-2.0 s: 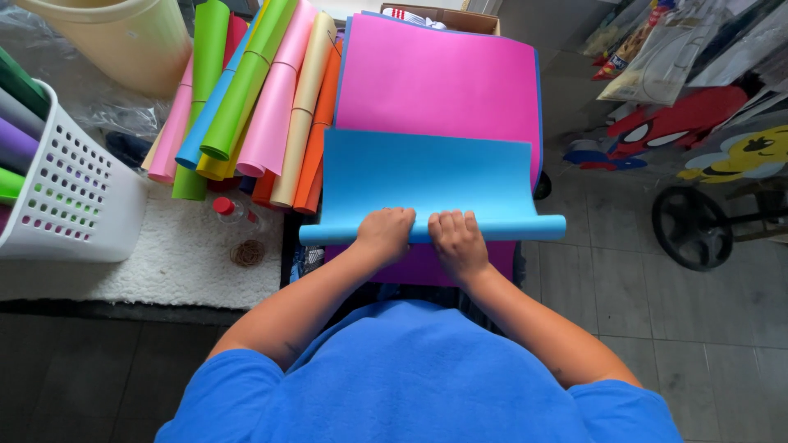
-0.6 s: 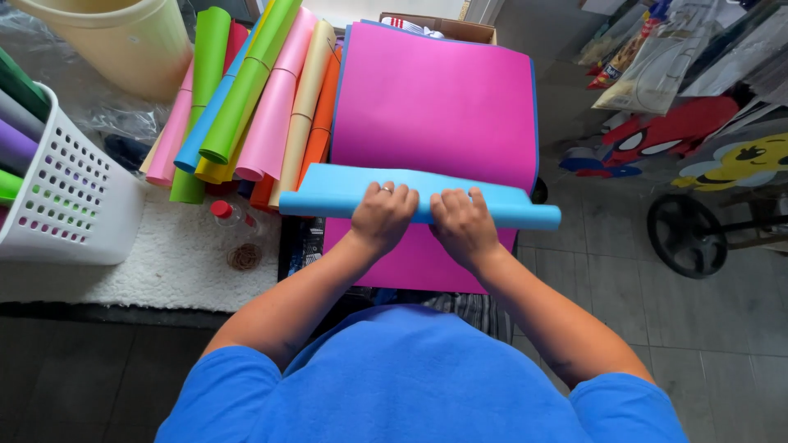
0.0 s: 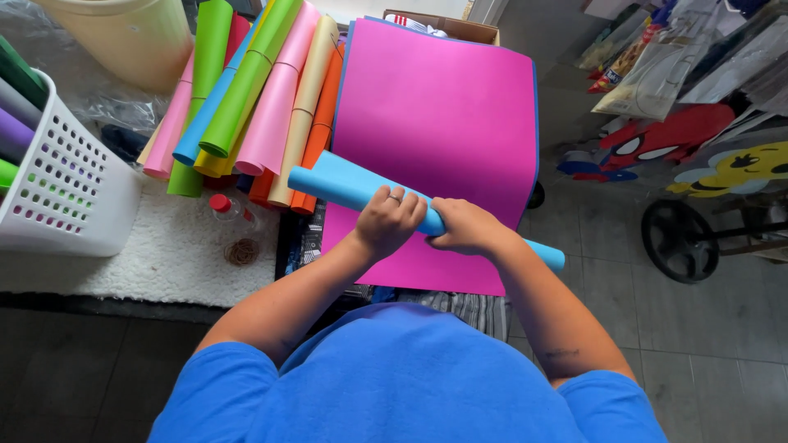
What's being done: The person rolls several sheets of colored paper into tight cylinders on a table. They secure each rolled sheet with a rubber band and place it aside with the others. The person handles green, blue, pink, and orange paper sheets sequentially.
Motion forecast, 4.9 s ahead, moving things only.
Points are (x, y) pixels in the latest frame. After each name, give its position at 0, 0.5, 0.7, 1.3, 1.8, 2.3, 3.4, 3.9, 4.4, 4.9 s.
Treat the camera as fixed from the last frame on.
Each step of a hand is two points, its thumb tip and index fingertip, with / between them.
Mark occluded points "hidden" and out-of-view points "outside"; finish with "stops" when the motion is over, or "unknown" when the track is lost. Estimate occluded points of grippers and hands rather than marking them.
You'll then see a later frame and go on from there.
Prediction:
light blue paper sheet: (426, 215) (418, 214) (422, 221) (436, 221) (436, 231) (420, 222) (416, 250) (423, 244) (424, 246) (430, 242)
tan rubber band: hidden hidden hidden hidden hidden hidden hidden hidden (230, 248) (243, 226)
left hand: (418, 200)/(413, 210) (401, 200)/(405, 207) (410, 207)/(414, 209) (381, 188)/(357, 124) (351, 183)/(321, 138) (374, 228)/(383, 214) (349, 242)/(335, 221) (236, 257)/(239, 245) (226, 250)/(226, 247) (238, 227)/(234, 223)
right hand: (436, 244)/(436, 218) (432, 233)/(428, 197) (434, 238)/(431, 213) (446, 248)/(449, 220) (443, 248)/(441, 221) (460, 226)/(487, 186) (424, 264)/(430, 243) (419, 254)/(429, 246) (419, 256)/(429, 248) (428, 255)/(434, 245)

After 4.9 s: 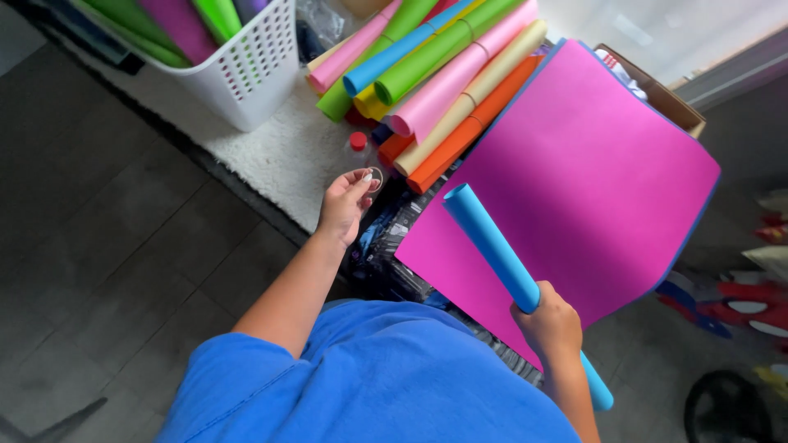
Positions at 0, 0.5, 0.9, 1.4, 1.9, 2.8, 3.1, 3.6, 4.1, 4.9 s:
light blue paper sheet: (527, 295) (558, 315) (553, 319) (542, 315) (536, 303) (629, 287) (663, 268) (668, 250) (649, 256) outside
tan rubber band: (373, 180) (490, 200) (502, 188) (515, 200) (539, 268) (603, 296) (638, 269) (629, 256) (612, 257) outside
left hand: (369, 179)/(367, 173) (507, 226)/(479, 181) (522, 200)/(488, 199) (537, 255)/(542, 170) (530, 302)/(554, 261) (559, 256)/(567, 217) (543, 343)/(559, 293) (550, 323)/(550, 285) (479, 229)/(498, 247) (383, 54)/(372, 17)
right hand: (519, 306)/(529, 300) (541, 322)/(563, 317) (535, 321)/(550, 320) (528, 324)/(548, 320) (508, 321)/(529, 314) (576, 291)/(591, 291) (624, 263)/(621, 261) (685, 261)/(665, 254) (661, 265)/(650, 262) (604, 275)/(581, 272)

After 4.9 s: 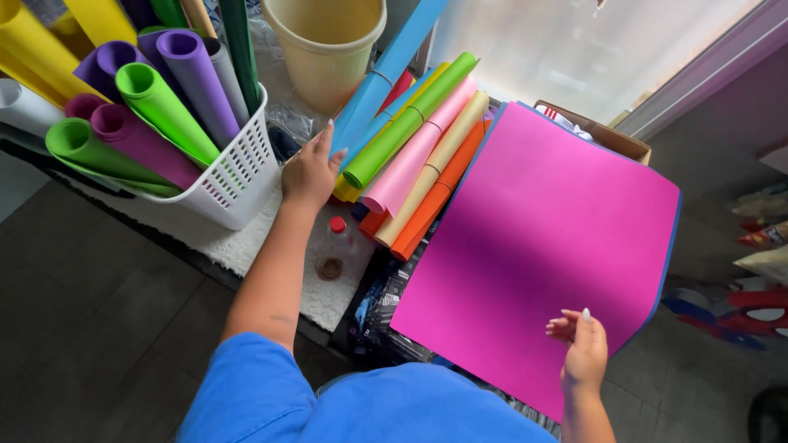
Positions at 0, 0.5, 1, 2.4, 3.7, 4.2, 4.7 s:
light blue paper sheet: (383, 78) (383, 99) (374, 104) (380, 123) stops
tan rubber band: (383, 76) (384, 98) (379, 100) (382, 108) stops
left hand: (343, 151)/(329, 124) (358, 137)/(342, 125) (320, 128)/(313, 130) (463, 293)/(463, 294) (499, 312)/(493, 313) (476, 309)/(480, 310) (476, 319)/(482, 318)
right hand: (587, 313)/(566, 313) (582, 331)/(564, 336) (539, 346)/(536, 350) (527, 356)/(541, 340) (530, 330)/(530, 336) (524, 362)/(529, 347) (580, 382)/(583, 366)

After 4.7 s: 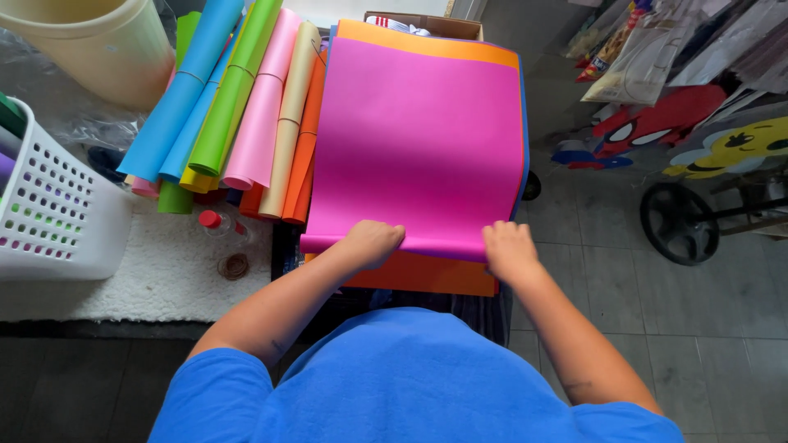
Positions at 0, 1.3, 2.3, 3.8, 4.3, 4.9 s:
magenta paper sheet: (416, 153) (409, 152) (417, 159) (419, 173) (417, 186) (424, 196)
left hand: (385, 245)/(390, 241) (386, 255)/(391, 250) (396, 240)/(401, 237) (403, 229)/(408, 224) (394, 244)/(394, 225) (401, 237)/(416, 221)
right hand: (494, 254)/(491, 239) (438, 246)/(433, 234) (444, 253)/(438, 240) (439, 242)/(439, 224) (438, 232)/(438, 226) (433, 248)/(434, 226)

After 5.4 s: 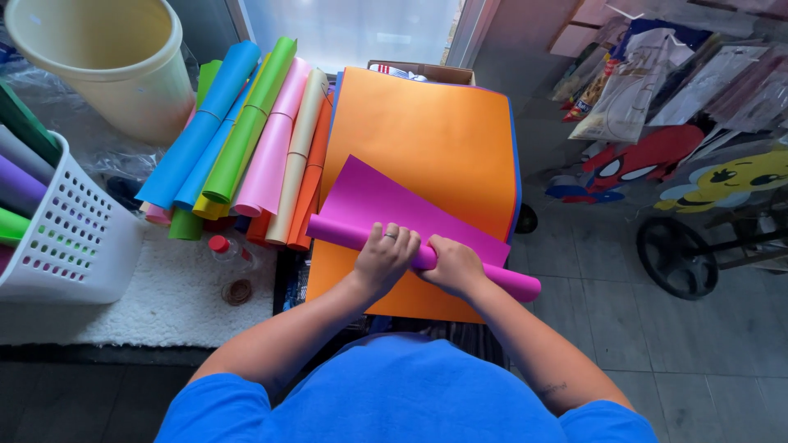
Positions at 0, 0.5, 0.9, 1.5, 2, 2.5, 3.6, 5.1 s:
magenta paper sheet: (419, 240) (418, 248) (418, 246) (419, 253) (420, 258) (434, 266) (409, 261) (428, 272)
left hand: (397, 248)/(410, 238) (392, 260)/(396, 241) (395, 255)/(394, 240) (402, 241)/(408, 237) (393, 263)/(398, 249) (295, 207)/(326, 189) (375, 261)/(386, 254) (236, 295)/(242, 288)
right hand: (421, 276)/(431, 253) (431, 253)/(428, 241) (432, 247)/(431, 235) (427, 272)/(429, 251) (429, 273)/(432, 252) (443, 275)/(446, 260) (541, 229)/(518, 214) (412, 281)/(430, 272)

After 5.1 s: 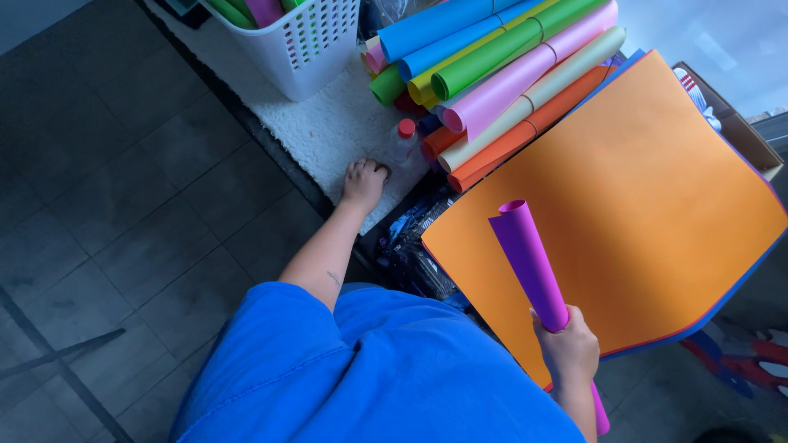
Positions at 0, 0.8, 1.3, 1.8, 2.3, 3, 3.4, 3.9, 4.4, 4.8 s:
magenta paper sheet: (554, 317) (548, 313) (569, 332) (552, 341) (571, 342) (556, 342) (544, 346) (569, 293) (571, 253) (598, 244)
tan rubber band: hidden (417, 163) (501, 210) (537, 229) (531, 244) (555, 223) (549, 251) (577, 281) (582, 317) (592, 280)
left hand: (377, 178)/(385, 176) (418, 155)/(416, 146) (513, 220)/(489, 190) (565, 214)/(546, 195) (532, 245)/(531, 240) (557, 255)/(569, 202) (548, 277)/(571, 224) (581, 306)/(589, 277) (565, 349)/(621, 309) (560, 241)/(575, 219)
right hand: (535, 312)/(554, 317) (530, 317)/(552, 312) (548, 333)/(574, 335) (535, 346)/(558, 346) (549, 345)/(570, 346) (534, 341)/(552, 341) (523, 354)/(547, 347) (534, 329)/(563, 310) (545, 343)/(562, 332) (546, 335)/(563, 330)

